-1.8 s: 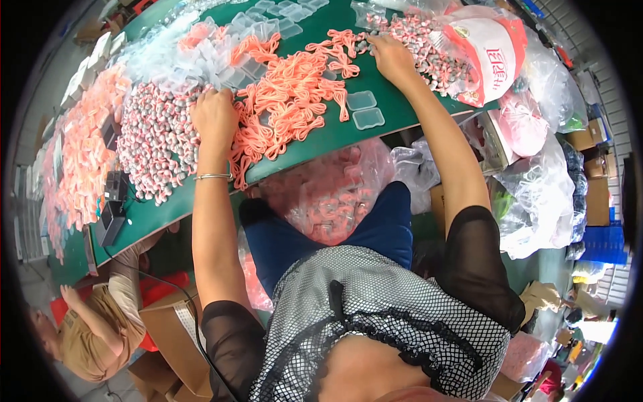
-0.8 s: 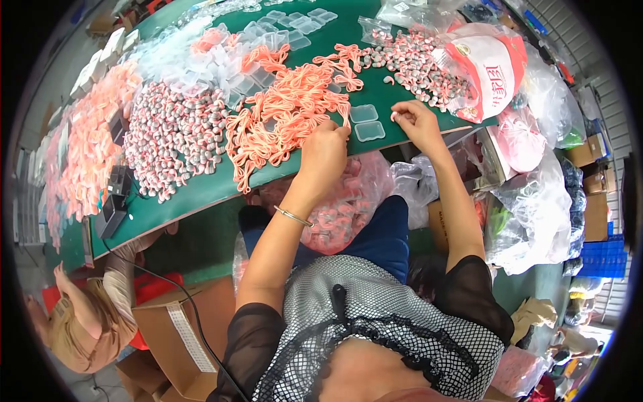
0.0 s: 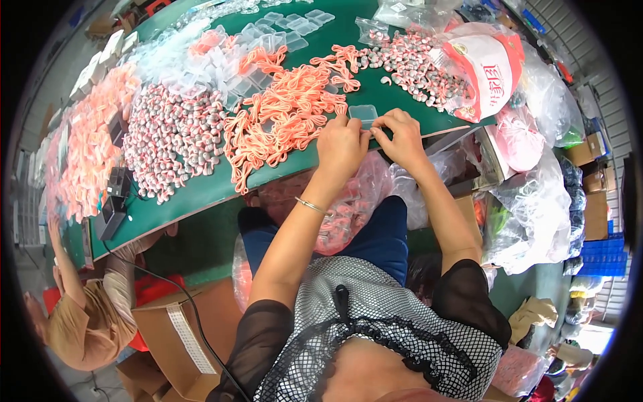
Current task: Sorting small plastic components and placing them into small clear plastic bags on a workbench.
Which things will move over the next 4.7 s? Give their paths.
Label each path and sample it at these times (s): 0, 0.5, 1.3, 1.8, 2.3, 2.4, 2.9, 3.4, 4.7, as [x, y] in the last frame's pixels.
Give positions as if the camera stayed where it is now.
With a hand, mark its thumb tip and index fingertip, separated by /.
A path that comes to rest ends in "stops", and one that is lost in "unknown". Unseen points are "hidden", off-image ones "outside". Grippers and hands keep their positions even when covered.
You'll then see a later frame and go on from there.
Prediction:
clear hinged plastic case: [365, 120] [367, 123] [364, 126] [364, 127] [365, 126] [364, 125] [368, 124] [362, 132] [362, 135]
bundled orange cord: [347, 83] [348, 84] [369, 101] [361, 131] [362, 132] [362, 132] [365, 134] [361, 137] [361, 139]
left hand: [366, 133]/[357, 132] [364, 141]/[358, 125] [361, 148]/[356, 128] [361, 146]/[353, 123] [362, 148]/[359, 124] [362, 148]/[359, 124] [362, 147]/[357, 120] [353, 140]/[345, 124] [349, 147]/[349, 124]
right hand: [374, 129]/[377, 127] [353, 88]/[358, 81] [377, 101]/[375, 99] [373, 131]/[370, 124] [373, 132]/[373, 126] [373, 130]/[374, 127] [372, 119]/[373, 108] [372, 137]/[376, 130] [364, 151]/[367, 138]

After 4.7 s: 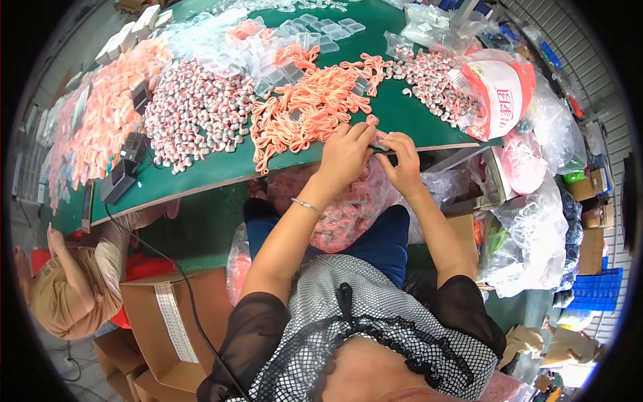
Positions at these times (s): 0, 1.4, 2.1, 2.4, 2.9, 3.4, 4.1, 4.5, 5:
clear hinged plastic case: [361, 86] [371, 84] [395, 133] [393, 133] [393, 133] [393, 128] [397, 135] stops
bundled orange cord: [372, 122] [372, 122] [372, 122] [372, 122] [372, 122] [372, 122] [384, 124] [400, 131] [401, 136]
gray and pink earplug: hidden hidden hidden hidden [408, 108] [399, 138] [399, 143] [402, 143] [405, 145]
gray and pink earplug: hidden hidden [274, 136] [346, 145] [373, 143] [381, 143] [392, 143] [395, 143] hidden
left hand: [368, 148]/[371, 126] [324, 184]/[324, 176] [282, 135]/[278, 135] [348, 144]/[350, 137] [377, 144]/[376, 142] [397, 144]/[392, 141] [373, 130]/[374, 126] [391, 136]/[393, 133] [396, 146]/[395, 136]
right hand: [380, 154]/[385, 142] [375, 79]/[375, 77] [409, 149]/[403, 140] [417, 109]/[409, 100] [411, 107]/[410, 103] [405, 142]/[400, 135] [399, 127]/[396, 116] [413, 129]/[408, 122] [404, 139]/[402, 132]

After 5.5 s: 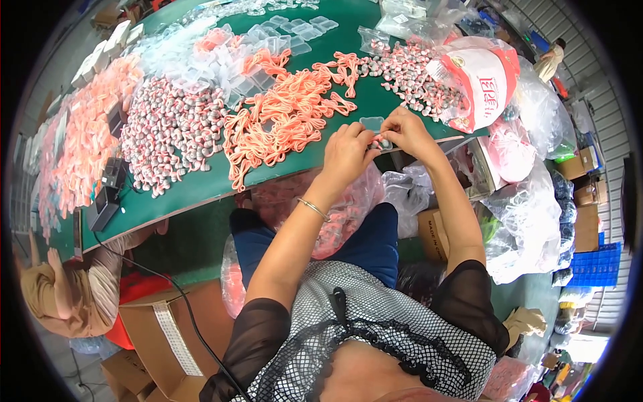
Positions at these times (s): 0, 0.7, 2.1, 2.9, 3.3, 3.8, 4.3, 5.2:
left hand: [375, 153]/[372, 137] [375, 153]/[371, 136] [375, 153]/[370, 131] [365, 144]/[359, 139] [363, 142]/[359, 141] [364, 141]/[361, 140] [359, 153]/[364, 142] [366, 147]/[370, 130]
right hand: [386, 132]/[385, 123] [384, 132]/[380, 114] [385, 126]/[384, 115] [388, 145]/[386, 135] [384, 145]/[384, 136] stops

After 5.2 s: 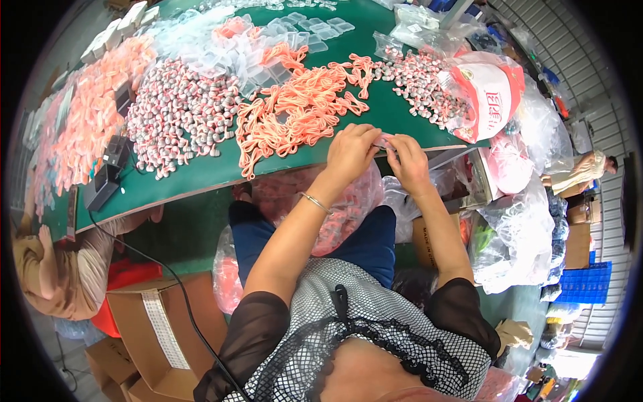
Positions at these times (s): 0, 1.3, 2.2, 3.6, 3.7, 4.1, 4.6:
clear hinged plastic case: [384, 141] [364, 153] hidden hidden hidden hidden hidden
left hand: [374, 148]/[379, 131] [365, 157]/[364, 152] [378, 164]/[378, 156] [374, 161]/[370, 159] [376, 162]/[372, 158] [392, 154]/[389, 148] [397, 162]/[396, 157]
right hand: [391, 147]/[393, 140] [364, 161]/[367, 153] [373, 192]/[373, 189] [374, 178]/[371, 176] [390, 147]/[388, 148] [386, 112]/[386, 111] [330, 45]/[337, 27]

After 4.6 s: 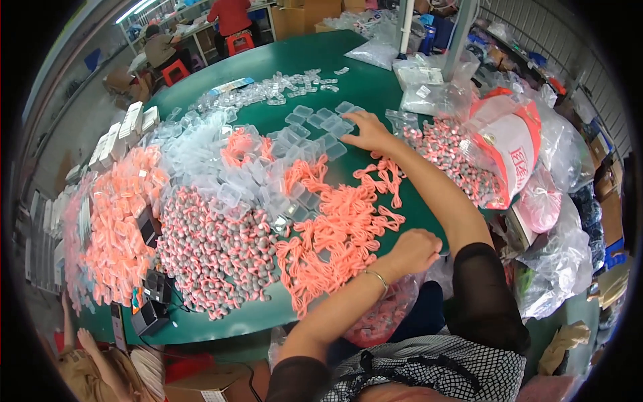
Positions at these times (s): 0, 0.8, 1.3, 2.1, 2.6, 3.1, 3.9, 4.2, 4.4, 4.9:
clear hinged plastic case: [348, 110] [348, 110] [308, 139] [416, 212] [413, 220] stops
gray and pink earplug: hidden hidden hidden hidden hidden hidden [437, 213] [426, 217] [418, 220] [417, 231]
left hand: [435, 257]/[433, 251] [436, 260]/[435, 254] [440, 253]/[440, 246] [427, 260]/[427, 255] [350, 291]/[349, 288] [260, 273]/[256, 270] [323, 260]/[324, 256] [409, 233]/[412, 229] [412, 228]/[414, 224] [413, 242]/[407, 224]
right hand: [342, 141]/[342, 116] [316, 133]/[311, 130] [310, 148]/[305, 136] [426, 224]/[424, 220] [430, 207]/[430, 204] [423, 174]/[419, 167] [439, 214]/[440, 208] [428, 218]/[428, 212] [420, 222]/[422, 216] [424, 226]/[423, 222]

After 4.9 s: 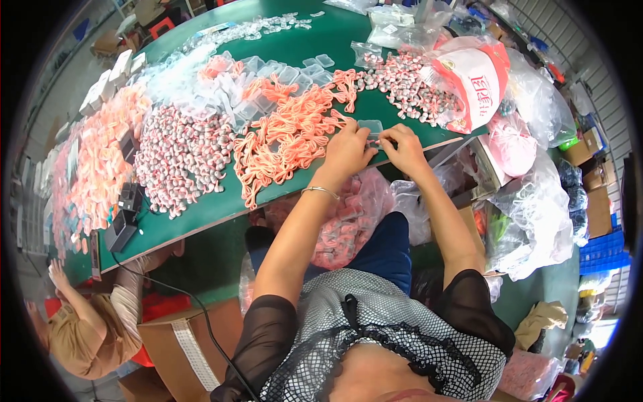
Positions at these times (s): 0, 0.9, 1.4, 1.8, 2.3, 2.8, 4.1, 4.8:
bundled orange cord: hidden [376, 117] [368, 142] [372, 144] [373, 146] [374, 146] [372, 145] [369, 148]
left hand: [373, 152]/[366, 135] [371, 158]/[365, 139] [371, 159]/[363, 134] [372, 159]/[364, 139] [373, 160]/[368, 140] [373, 160]/[368, 142] [373, 159]/[364, 128] [365, 147]/[358, 145]
right hand: [384, 139]/[384, 136] [378, 123]/[377, 116] [380, 143]/[377, 138] [383, 143]/[379, 137] [383, 146]/[381, 140] [386, 149]/[383, 143] [382, 138]/[385, 131] [381, 148]/[384, 140]

